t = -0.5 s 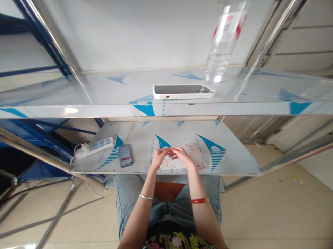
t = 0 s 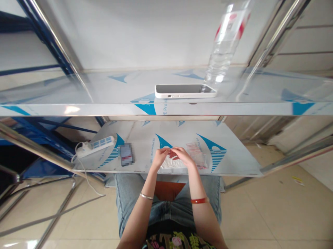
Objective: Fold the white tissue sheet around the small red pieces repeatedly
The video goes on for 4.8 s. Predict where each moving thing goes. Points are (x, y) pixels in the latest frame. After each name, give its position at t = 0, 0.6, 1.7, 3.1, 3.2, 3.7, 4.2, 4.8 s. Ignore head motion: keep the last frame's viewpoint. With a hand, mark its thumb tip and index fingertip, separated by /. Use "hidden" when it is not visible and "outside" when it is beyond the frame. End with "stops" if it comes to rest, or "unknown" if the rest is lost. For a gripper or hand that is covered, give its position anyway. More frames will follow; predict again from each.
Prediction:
small clear plastic bag: (171, 153) (171, 154) (170, 154) (169, 154) (169, 154) (168, 155) (167, 157) (164, 155)
left hand: (169, 150)/(172, 152) (170, 150)/(171, 152) (170, 151)/(170, 152) (167, 155)/(169, 158) (167, 154)/(169, 158) (168, 153)/(168, 158) (165, 155)/(165, 161) (161, 156)/(163, 154)
right hand: (171, 149)/(169, 152) (171, 150)/(169, 153) (170, 151)/(167, 153) (170, 156)/(168, 159) (170, 156)/(168, 158) (169, 156)/(168, 160) stops

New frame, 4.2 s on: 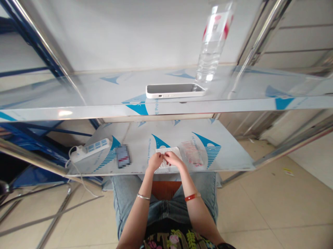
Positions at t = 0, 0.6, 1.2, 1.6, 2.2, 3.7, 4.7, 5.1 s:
small clear plastic bag: (163, 156) (160, 155) (159, 154) (160, 153) (163, 154) (163, 155) (157, 150) (161, 158)
left hand: (161, 155)/(162, 160) (158, 155)/(160, 153) (157, 155)/(158, 148) (158, 155)/(163, 151) (161, 155)/(162, 151) (161, 153)/(163, 152) (153, 148)/(152, 147) (160, 153)/(160, 153)
right hand: (164, 157)/(165, 160) (163, 155)/(164, 158) (159, 151)/(160, 154) (163, 148)/(161, 155) (168, 148)/(168, 150) (164, 157)/(170, 150) (162, 150)/(161, 149) (166, 147)/(164, 147)

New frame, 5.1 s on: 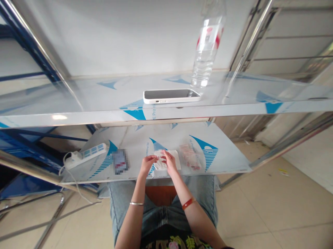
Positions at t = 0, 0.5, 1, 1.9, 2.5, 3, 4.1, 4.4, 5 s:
small clear plastic bag: (159, 163) (160, 163) (159, 163) (160, 163) (160, 163) (160, 163) (158, 162) (158, 161) (146, 159)
left hand: (158, 157)/(158, 157) (155, 158)/(155, 158) (155, 157)/(155, 155) (156, 157)/(156, 154) (157, 158)/(156, 155) (158, 158)/(158, 153) (159, 158)/(157, 154) (160, 159)/(159, 156) (144, 163)/(142, 159)
right hand: (164, 151)/(162, 151) (164, 154)/(163, 155) (164, 158)/(163, 159) (165, 157)/(164, 158) (163, 158)/(163, 159) (162, 158)/(161, 159) (160, 158)/(159, 159) (159, 160)/(160, 163) (150, 165)/(155, 167)

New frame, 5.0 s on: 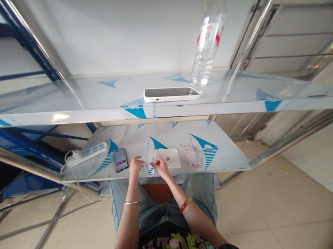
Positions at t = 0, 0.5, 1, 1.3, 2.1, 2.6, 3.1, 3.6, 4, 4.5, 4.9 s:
small clear plastic bag: hidden hidden hidden hidden (191, 156) (164, 152) (161, 155) (161, 156) (162, 157) stops
left hand: (145, 162)/(142, 158) (144, 164)/(145, 162) (148, 164)/(151, 161) (146, 165)/(149, 161) (162, 159)/(166, 158) (163, 151)/(164, 151) (162, 153)/(164, 151) (162, 153)/(165, 151) (164, 155)/(167, 154) (161, 155)/(163, 156) (162, 155)/(164, 155)
right hand: (151, 163)/(155, 165) (142, 177)/(141, 168) (143, 176)/(141, 168) (152, 167)/(148, 165) (195, 161)/(199, 156) (168, 151)/(166, 151) (164, 150)/(163, 155) (163, 154)/(162, 154) (164, 153)/(162, 155) (163, 156)/(162, 160) (165, 156)/(165, 161)

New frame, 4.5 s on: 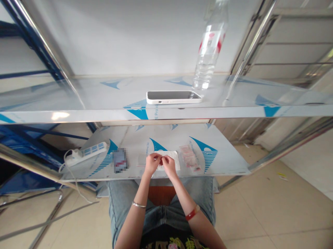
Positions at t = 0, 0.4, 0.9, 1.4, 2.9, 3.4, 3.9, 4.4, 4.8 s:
small clear plastic bag: (161, 160) (163, 160) (164, 160) (162, 159) (161, 159) (165, 163) (165, 163) (168, 160) (161, 159)
left hand: (160, 157)/(163, 158) (161, 156)/(164, 157) (161, 156)/(164, 158) (159, 155)/(162, 157) (161, 160)/(165, 156) (160, 162)/(162, 160) (161, 163)/(163, 160) (169, 164)/(167, 156) (157, 152)/(159, 154)
right hand: (163, 157)/(161, 162) (164, 157)/(164, 163) (165, 157)/(165, 162) (163, 158)/(163, 163) (164, 157)/(163, 157) (169, 165)/(173, 163) (169, 165)/(173, 163) (169, 164)/(175, 157) (166, 158)/(166, 156)

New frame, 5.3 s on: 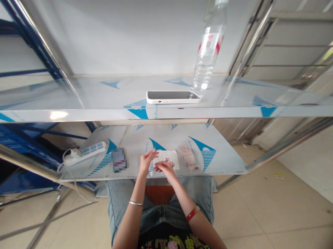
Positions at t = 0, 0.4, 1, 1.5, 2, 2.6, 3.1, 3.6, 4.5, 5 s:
small clear plastic bag: (156, 161) (151, 160) (163, 152) (161, 162) (161, 165) (161, 165) (160, 165) (160, 164) (146, 157) (141, 160)
left hand: (156, 151)/(157, 151) (147, 148)/(150, 148) (162, 158)/(161, 159) (160, 157)/(158, 158) (162, 158)/(161, 159) (162, 159)/(162, 160) (162, 159)/(162, 161) (161, 160)/(162, 160) (144, 161)/(143, 154) (137, 164)/(136, 160)
right hand: (157, 164)/(155, 165) (158, 162)/(157, 163) (166, 157)/(166, 159) (167, 157)/(166, 159) (167, 157)/(167, 159) (164, 158)/(164, 160) (162, 159)/(162, 160) (161, 160)/(160, 161) (150, 168)/(148, 160) (142, 173)/(143, 166)

